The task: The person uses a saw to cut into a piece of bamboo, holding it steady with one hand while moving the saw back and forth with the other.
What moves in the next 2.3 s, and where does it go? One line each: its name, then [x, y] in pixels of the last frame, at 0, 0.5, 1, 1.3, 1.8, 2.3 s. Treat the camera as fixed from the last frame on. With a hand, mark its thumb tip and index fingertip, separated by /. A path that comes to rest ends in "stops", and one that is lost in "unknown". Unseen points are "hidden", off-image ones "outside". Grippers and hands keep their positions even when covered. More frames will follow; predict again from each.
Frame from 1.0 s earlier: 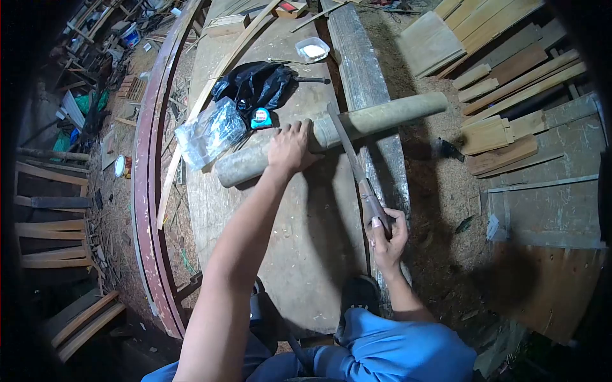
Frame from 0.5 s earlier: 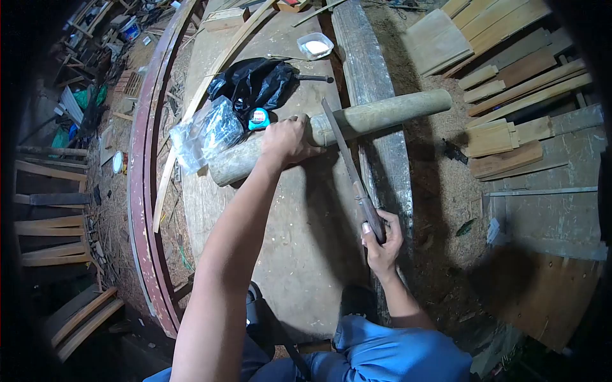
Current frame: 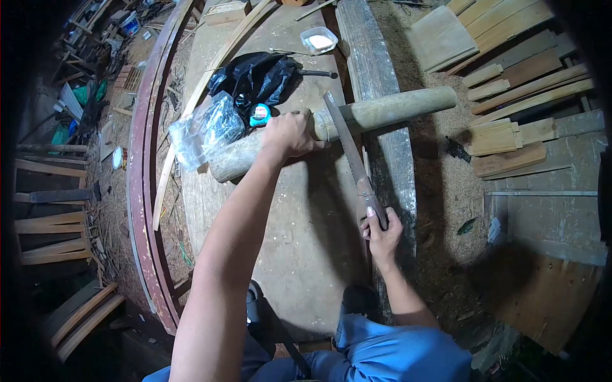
hand saw with brown handle: [357, 166] [350, 167] [349, 164] [349, 171] [341, 142] [337, 132]
left hand: [326, 146]/[300, 120] [326, 145]/[302, 117] [313, 107]/[300, 119] [300, 107]/[290, 122] stops
right hand: [367, 207]/[372, 214] [355, 213]/[363, 231] [357, 213]/[363, 232] [360, 216]/[362, 238] [364, 182]/[360, 209] [357, 169]/[355, 200]

